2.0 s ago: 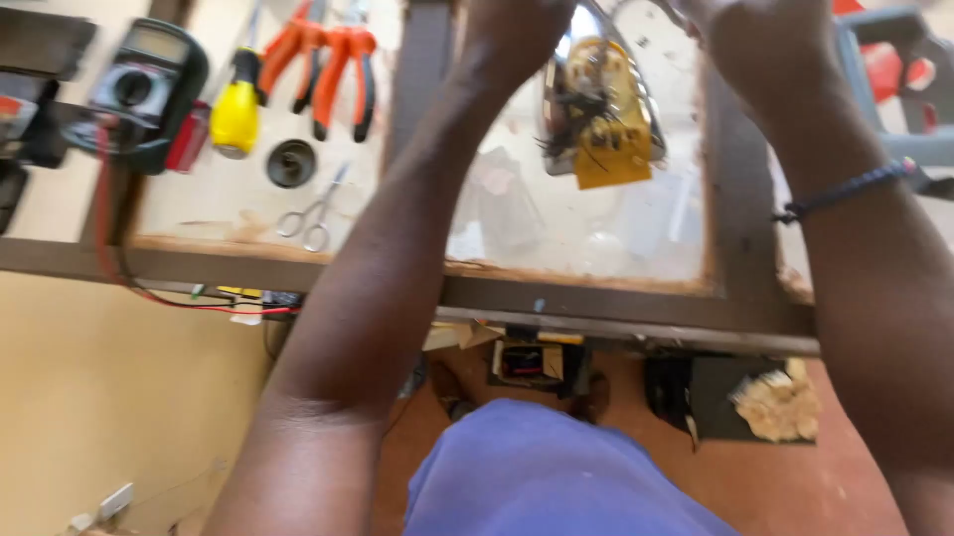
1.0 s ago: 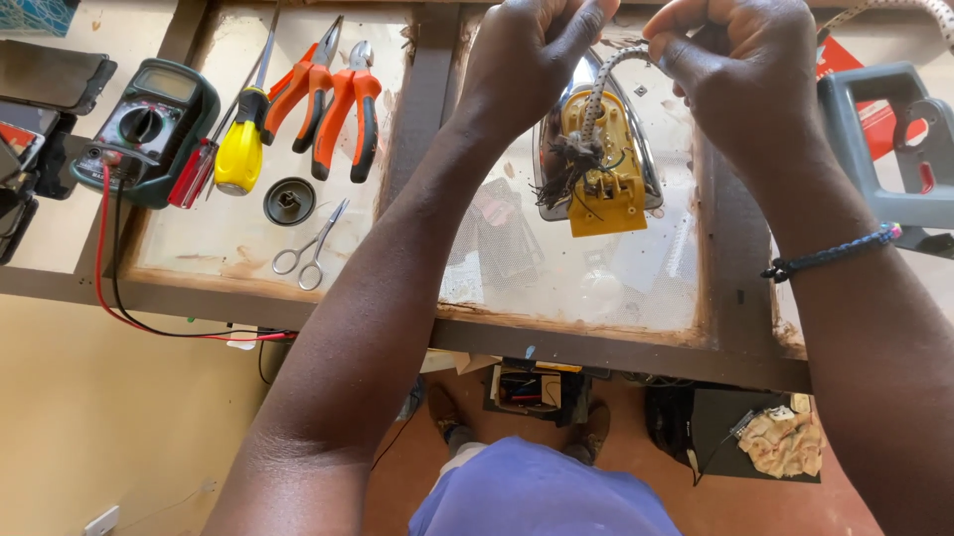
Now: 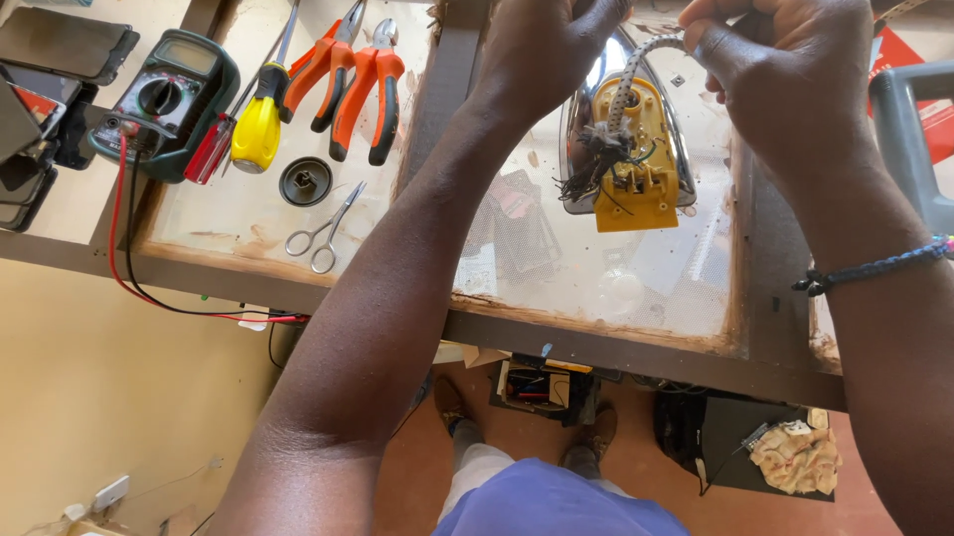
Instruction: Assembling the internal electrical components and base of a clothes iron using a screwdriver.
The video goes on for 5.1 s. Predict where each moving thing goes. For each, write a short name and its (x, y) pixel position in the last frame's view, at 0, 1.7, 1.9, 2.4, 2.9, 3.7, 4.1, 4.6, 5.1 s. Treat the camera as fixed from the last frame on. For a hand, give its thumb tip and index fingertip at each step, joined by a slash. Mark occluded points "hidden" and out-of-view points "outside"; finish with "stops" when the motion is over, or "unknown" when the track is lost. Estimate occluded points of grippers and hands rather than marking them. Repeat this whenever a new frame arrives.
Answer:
left hand: outside (625, 78)/(602, 74) (594, 104)/(570, 105) (568, 172)/(539, 181) (598, 101)/(550, 124) outside/(636, 2) (656, 48)/(664, 32) (608, 111)/(623, 86) (620, 94)/(619, 91)
right hand: (689, 34)/(686, 33) (663, 94)/(703, 101) (646, 113)/(678, 119) (632, 168)/(655, 172) (652, 105)/(674, 105) (653, 107)/(643, 98) (650, 129)/(644, 127) (637, 103)/(662, 88) (613, 139)/(622, 136)

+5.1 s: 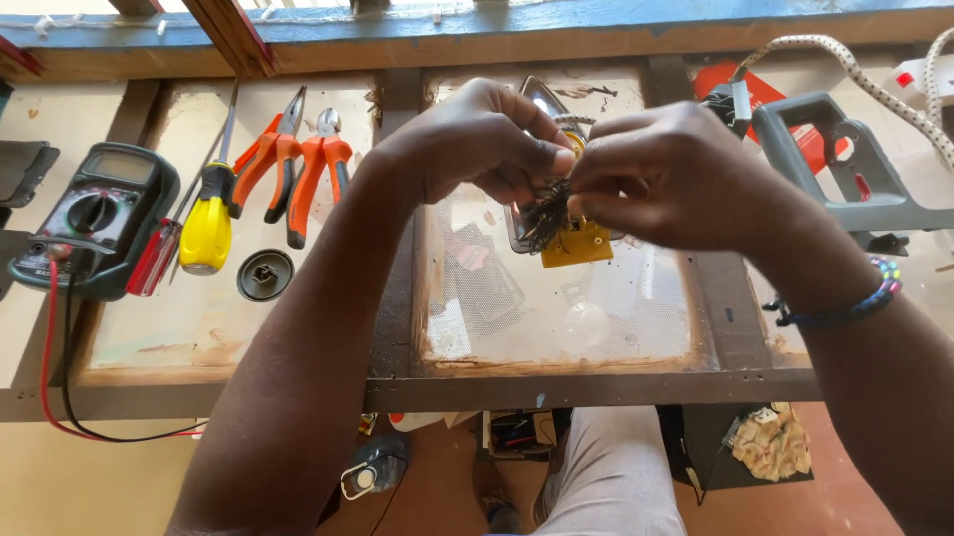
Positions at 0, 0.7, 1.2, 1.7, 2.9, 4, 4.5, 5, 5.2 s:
left hand: (571, 166)/(568, 162) (581, 198)/(599, 159) (576, 193)/(589, 197) (580, 194)/(586, 191) (574, 197)/(587, 195) (564, 203)/(579, 200) (575, 203)/(577, 205) stops
right hand: (573, 205)/(581, 202) (612, 200)/(597, 211) (602, 203)/(590, 206) (607, 192)/(593, 184) (603, 191)/(606, 207) (592, 200)/(591, 201) (601, 183)/(601, 176) stops

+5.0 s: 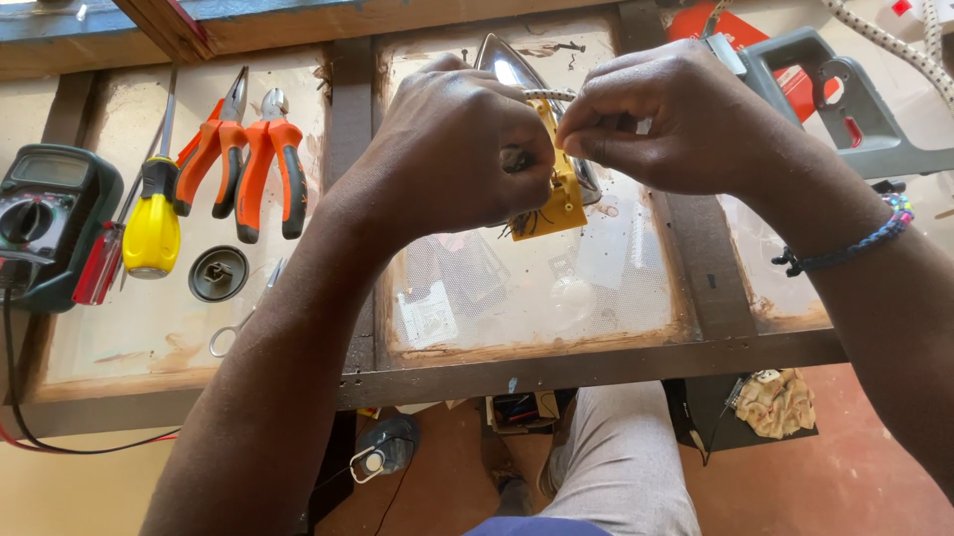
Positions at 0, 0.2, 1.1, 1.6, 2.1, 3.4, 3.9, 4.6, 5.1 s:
left hand: (537, 170)/(541, 175) (537, 172)/(539, 177) (542, 167)/(540, 180) (518, 163)/(544, 172) (533, 161)/(545, 177) (528, 168)/(522, 170) (534, 165)/(551, 156) (520, 169)/(546, 171) (525, 170)/(548, 168)
right hand: (568, 144)/(563, 139) (569, 147)/(563, 142) (570, 155)/(566, 150) (585, 187)/(590, 171) (579, 189)/(584, 175) (554, 175)/(557, 171) (578, 160)/(591, 171) (563, 171)/(559, 173) (555, 166)/(550, 160)

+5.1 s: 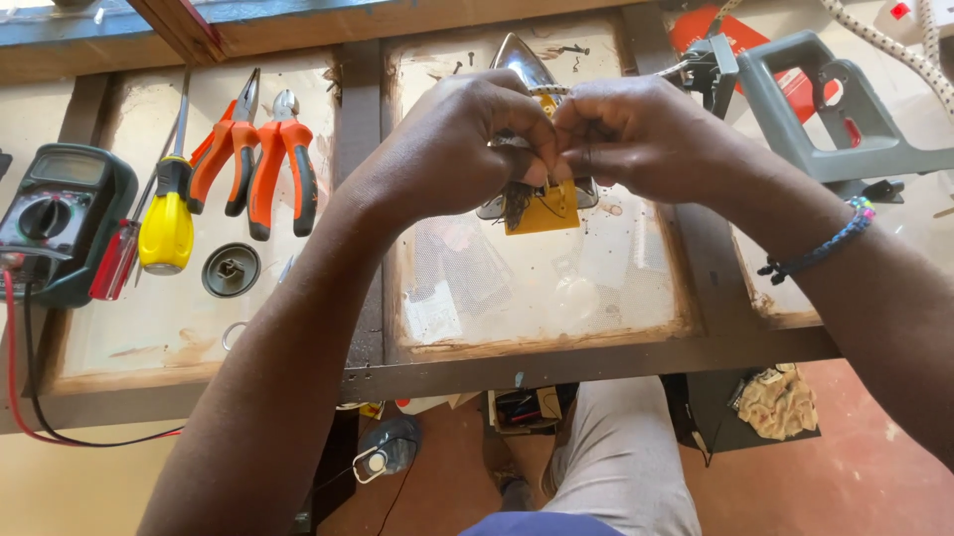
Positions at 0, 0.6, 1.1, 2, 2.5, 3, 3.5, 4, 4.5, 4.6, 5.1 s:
chrome clothes iron base with yellow inner plate and attached cord: (537, 150) (536, 149) (538, 151) (532, 144) (532, 144) (532, 144) (533, 166) (542, 182) stops
left hand: (532, 169)/(555, 166) (541, 168)/(557, 166) (538, 168)/(557, 174) outside/(366, 3) outside/(376, 5) (433, 40)/(439, 48) (499, 103)/(513, 118) outside (348, 5)/(361, 29) (382, 14)/(396, 31) (542, 94)/(542, 120)
right hand: (560, 165)/(556, 159) (561, 177)/(561, 160) (559, 175)/(565, 157) outside (650, 17)/(654, 16) (629, 28)/(623, 25) (593, 115)/(561, 97) outside outside outside outside

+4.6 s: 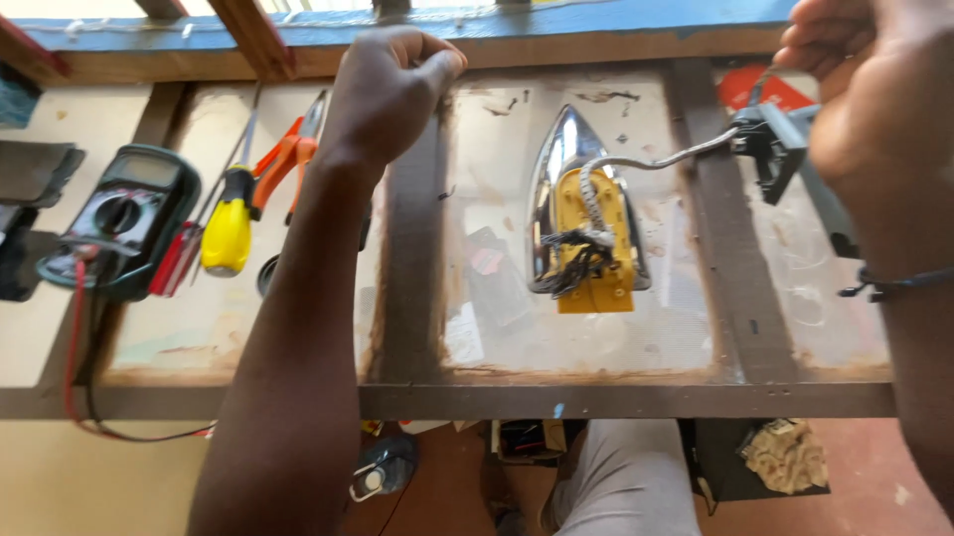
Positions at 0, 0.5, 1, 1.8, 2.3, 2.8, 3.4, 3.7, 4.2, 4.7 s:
chrome clothes iron base with yellow inner plate and attached cord: (587, 220) (587, 220) (576, 251) (577, 249) (577, 249) (577, 249) (577, 249) (577, 249) (572, 250) (554, 222)
left hand: (458, 61)/(467, 77) (603, 145)/(595, 166) (567, 185)/(581, 190) (543, 146)/(556, 156) (551, 154)/(568, 162) (551, 154)/(569, 164) (560, 169)/(583, 167) (553, 185)/(589, 193) (580, 197)/(587, 193) (563, 172)/(570, 168)
right hand: outside/(814, 15) (787, 11)/(765, 26) outside/(811, 12) (772, 95)/(736, 64) (773, 81)/(738, 62) (743, 93)/(731, 76) (756, 71)/(742, 63) (740, 95)/(736, 77) (754, 72)/(739, 63) (685, 86)/(687, 81)

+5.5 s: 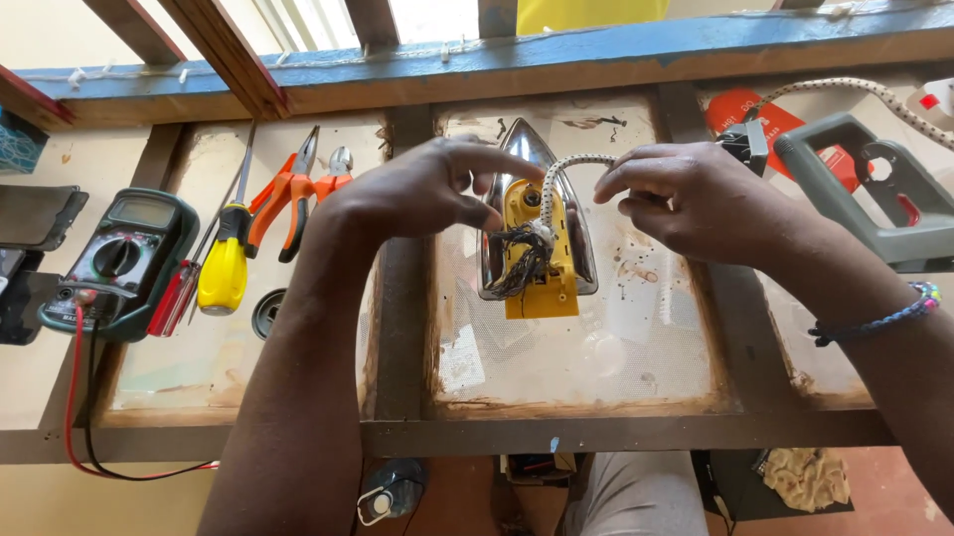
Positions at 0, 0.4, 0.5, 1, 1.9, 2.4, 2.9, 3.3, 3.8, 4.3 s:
chrome clothes iron base with yellow inner plate and attached cord: (535, 228) (561, 260) (569, 265) (575, 273) stops
left hand: (499, 222)/(545, 176) (529, 269)/(562, 201) (539, 281)/(567, 213) (560, 289)/(571, 235) (578, 280)/(565, 214) (577, 291)/(607, 229) (573, 292)/(604, 235) (497, 301)/(544, 222) (510, 303)/(535, 213) (512, 303)/(534, 219)
right hand: (624, 205)/(599, 203) (623, 215)/(590, 218) (623, 216)/(590, 216) (613, 202)/(592, 195) (640, 194)/(613, 181) (650, 194)/(623, 210) (654, 201)/(635, 223) (662, 248)/(645, 245) (671, 253)/(654, 241) (682, 256)/(661, 252)

